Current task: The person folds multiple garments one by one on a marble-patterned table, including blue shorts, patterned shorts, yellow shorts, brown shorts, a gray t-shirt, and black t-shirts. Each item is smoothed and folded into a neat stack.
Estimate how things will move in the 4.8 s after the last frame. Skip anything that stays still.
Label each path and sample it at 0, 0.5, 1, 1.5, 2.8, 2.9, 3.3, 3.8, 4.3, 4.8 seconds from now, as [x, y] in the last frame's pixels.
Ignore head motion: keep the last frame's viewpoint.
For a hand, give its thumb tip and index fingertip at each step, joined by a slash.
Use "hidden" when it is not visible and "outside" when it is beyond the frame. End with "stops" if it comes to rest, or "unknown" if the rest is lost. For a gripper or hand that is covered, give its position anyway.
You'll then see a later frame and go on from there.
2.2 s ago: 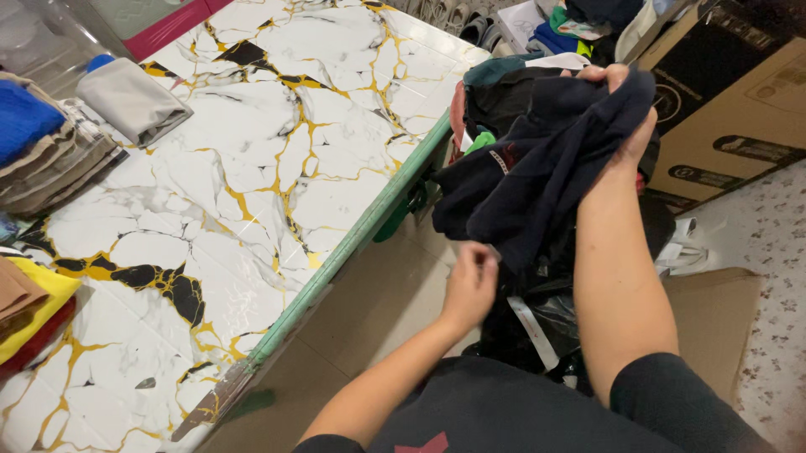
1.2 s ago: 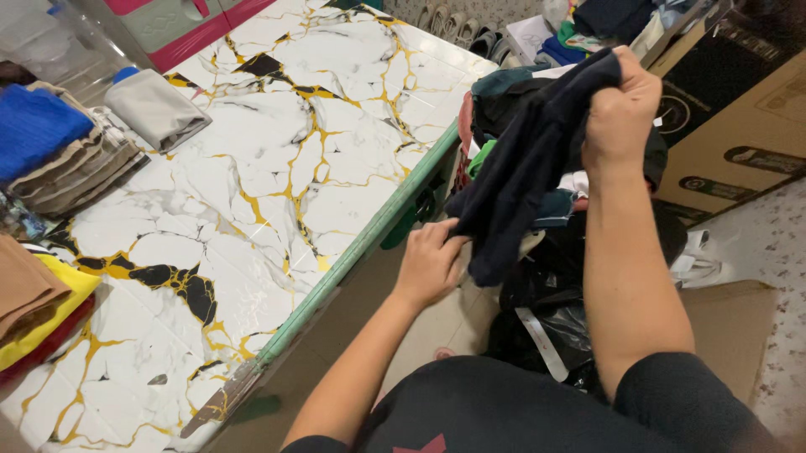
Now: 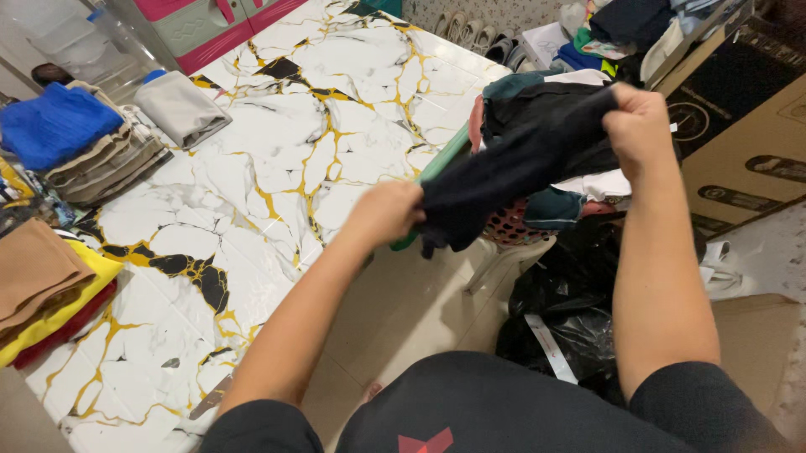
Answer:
dark navy polo shirt: [510, 170] [496, 210] [389, 328] [389, 328] [426, 339] [439, 346] [473, 277] [388, 296] [434, 232] [420, 220]
left hand: [419, 216]/[409, 203] [448, 157]/[438, 149] [389, 270]/[386, 264] [407, 376]/[406, 370] [413, 373]/[414, 363] [411, 381]/[411, 371] [442, 298]/[438, 277] [387, 247]/[409, 237] [405, 199]/[402, 197] [412, 171]/[409, 172]
right hand: [606, 128]/[589, 109] [613, 121]/[633, 89] [424, 306]/[424, 303] [432, 360]/[430, 356] [442, 339]/[427, 345] [448, 336]/[438, 340] [438, 302]/[445, 313] [444, 253]/[441, 245] [460, 217]/[472, 178] [459, 232]/[445, 220]

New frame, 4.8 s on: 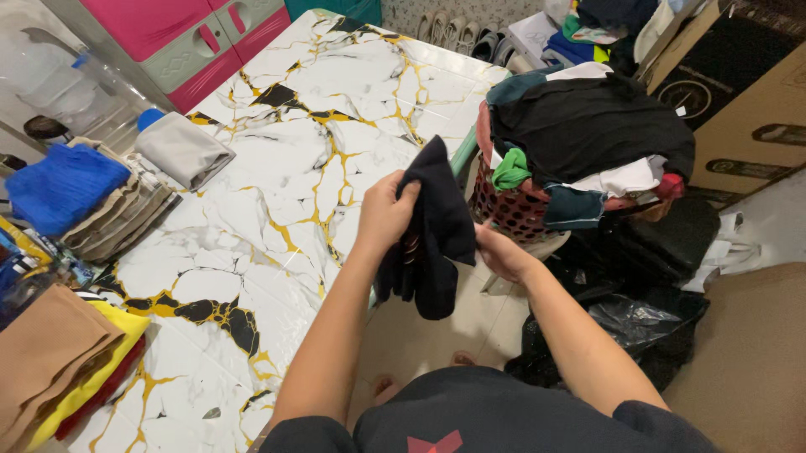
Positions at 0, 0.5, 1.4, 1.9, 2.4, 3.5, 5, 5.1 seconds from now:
dark navy polo shirt: [432, 229] [461, 225] [441, 240] [424, 256] [455, 305] [471, 262] [448, 274] [449, 270]
left hand: [419, 183]/[415, 184] [387, 198]/[389, 182] [430, 209]/[445, 185] [372, 221]/[379, 196] [418, 257]/[437, 241] [479, 217]/[466, 213] [446, 199]/[445, 201] [445, 199]/[446, 197]
right hand: [469, 233]/[453, 222] [489, 175]/[494, 181] [458, 236]/[468, 229] [472, 224]/[479, 209] [485, 293]/[484, 298] [490, 205]/[493, 201] [459, 215]/[468, 203] [453, 224]/[460, 206]

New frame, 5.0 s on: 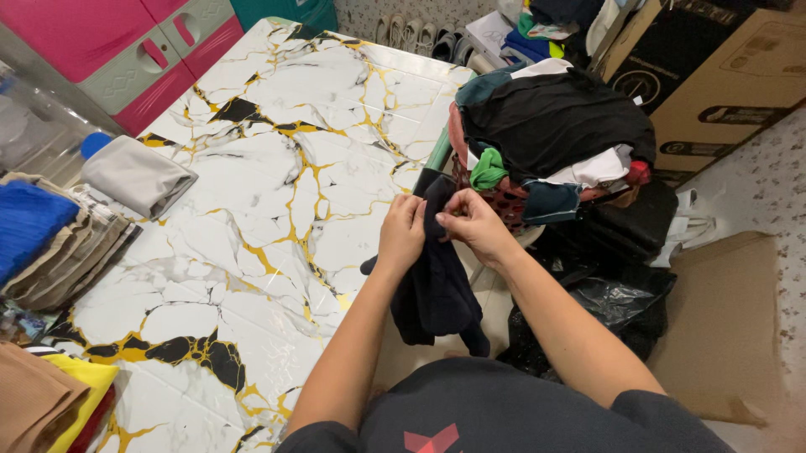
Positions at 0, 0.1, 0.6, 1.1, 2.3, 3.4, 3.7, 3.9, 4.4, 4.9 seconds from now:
dark navy polo shirt: [437, 277] [437, 273] [437, 245] [437, 253] [433, 240] [433, 249] [458, 239] [476, 239] [484, 216] [485, 226]
left hand: [426, 201]/[425, 203] [425, 201]/[426, 199] [427, 195]/[424, 198] [438, 197]/[436, 197] [381, 221]/[387, 220] [443, 205]/[439, 182] [410, 232]/[417, 207] [389, 229]/[395, 210] [442, 264]/[439, 261] [401, 227]/[393, 217]
right hand: [440, 216]/[448, 202] [435, 226]/[440, 206] [489, 182]/[499, 169] [439, 218]/[445, 206] [474, 196]/[475, 194] [448, 196]/[450, 170] [475, 181]/[471, 181] [496, 173]/[492, 173] [504, 151]/[499, 150] [528, 151]/[524, 152]

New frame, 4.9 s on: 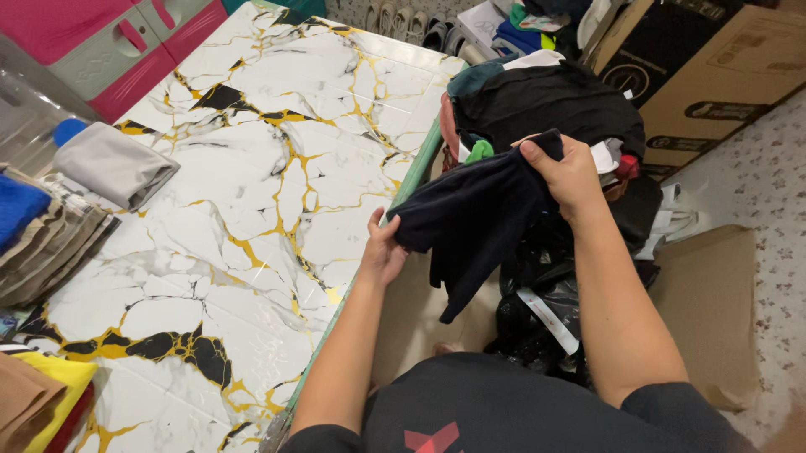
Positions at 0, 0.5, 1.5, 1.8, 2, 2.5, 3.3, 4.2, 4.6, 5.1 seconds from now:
dark navy polo shirt: [479, 220] [498, 211] [521, 205] [514, 199] [508, 202] [455, 160] [250, 169] [278, 296] [284, 287] [284, 295]
left hand: [394, 220]/[386, 209] [446, 246]/[440, 245] [463, 246]/[431, 221] [461, 243]/[444, 220] [423, 202]/[416, 197] [375, 146]/[360, 137] [48, 64]/[16, 62] [172, 374]/[138, 388] [169, 347]/[140, 354] [182, 334]/[167, 333]
right hand: [525, 145]/[521, 146] [537, 141]/[534, 141] [568, 143]/[564, 139] [572, 140]/[566, 136] [577, 137]/[574, 132] [568, 95]/[566, 92] [376, 99]/[360, 94] [267, 272]/[262, 267] [235, 305]/[227, 304] [296, 218]/[265, 206]

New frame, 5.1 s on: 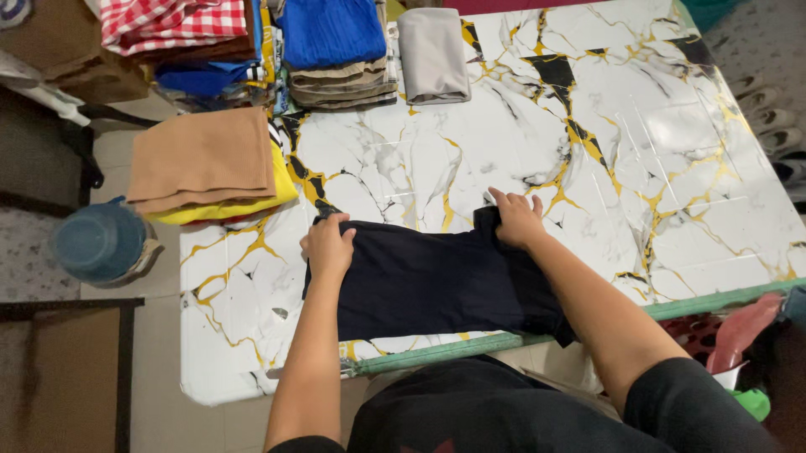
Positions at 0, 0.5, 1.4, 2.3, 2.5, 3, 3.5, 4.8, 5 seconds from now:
dark navy polo shirt: [435, 277] [437, 211] [550, 47] [427, 252] [411, 244] [411, 214] [413, 183] [395, 247] [399, 248]
left hand: [352, 231]/[345, 220] [328, 166]/[320, 159] [331, 48]/[332, 40] [326, 251]/[321, 243] [316, 232]/[309, 223] [310, 198]/[287, 191] [271, 113]/[261, 96] [461, 309]/[473, 302] [465, 264]/[453, 251]
right hand: [502, 226]/[492, 192] [547, 143]/[544, 127] [701, 121]/[697, 98] [526, 210]/[526, 195] [484, 174]/[478, 166] [502, 163]/[497, 148] [596, 171]/[577, 149] [511, 285]/[494, 274] [507, 249]/[507, 242]

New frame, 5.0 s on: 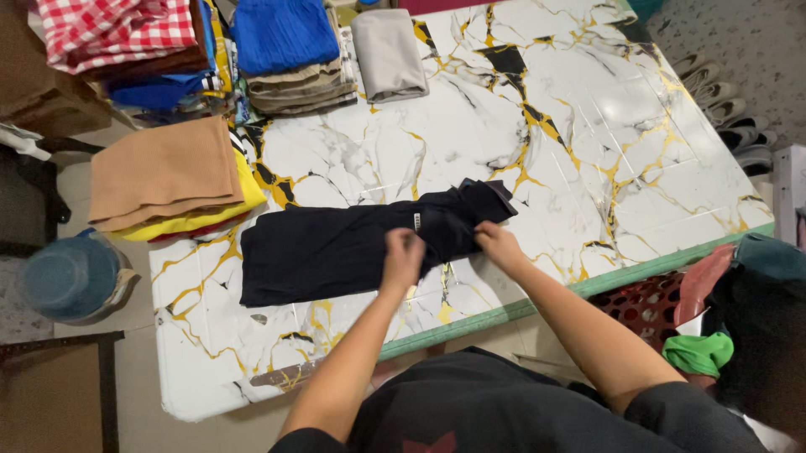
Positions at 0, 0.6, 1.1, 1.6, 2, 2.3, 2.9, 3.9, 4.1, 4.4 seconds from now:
dark navy polo shirt: [368, 245] [386, 241] [391, 247] [412, 238] [358, 255] [353, 256] [347, 256] [405, 206] [384, 170] [384, 167]
left hand: [433, 254]/[421, 243] [401, 250]/[396, 226] [475, 272]/[476, 237] [462, 218]/[447, 207] [341, 253]/[342, 252] [336, 251]/[334, 246] [325, 278]/[291, 274] [358, 174]/[349, 147] [340, 125]/[334, 103] [397, 119]/[396, 98]
right hand: [474, 237]/[474, 230] [476, 233]/[484, 225] [490, 230]/[501, 230] [499, 218]/[497, 186] [371, 281]/[362, 251] [375, 281]/[364, 254] [388, 295]/[361, 266] [397, 162]/[398, 143] [408, 114]/[415, 101] [403, 74]/[418, 77]

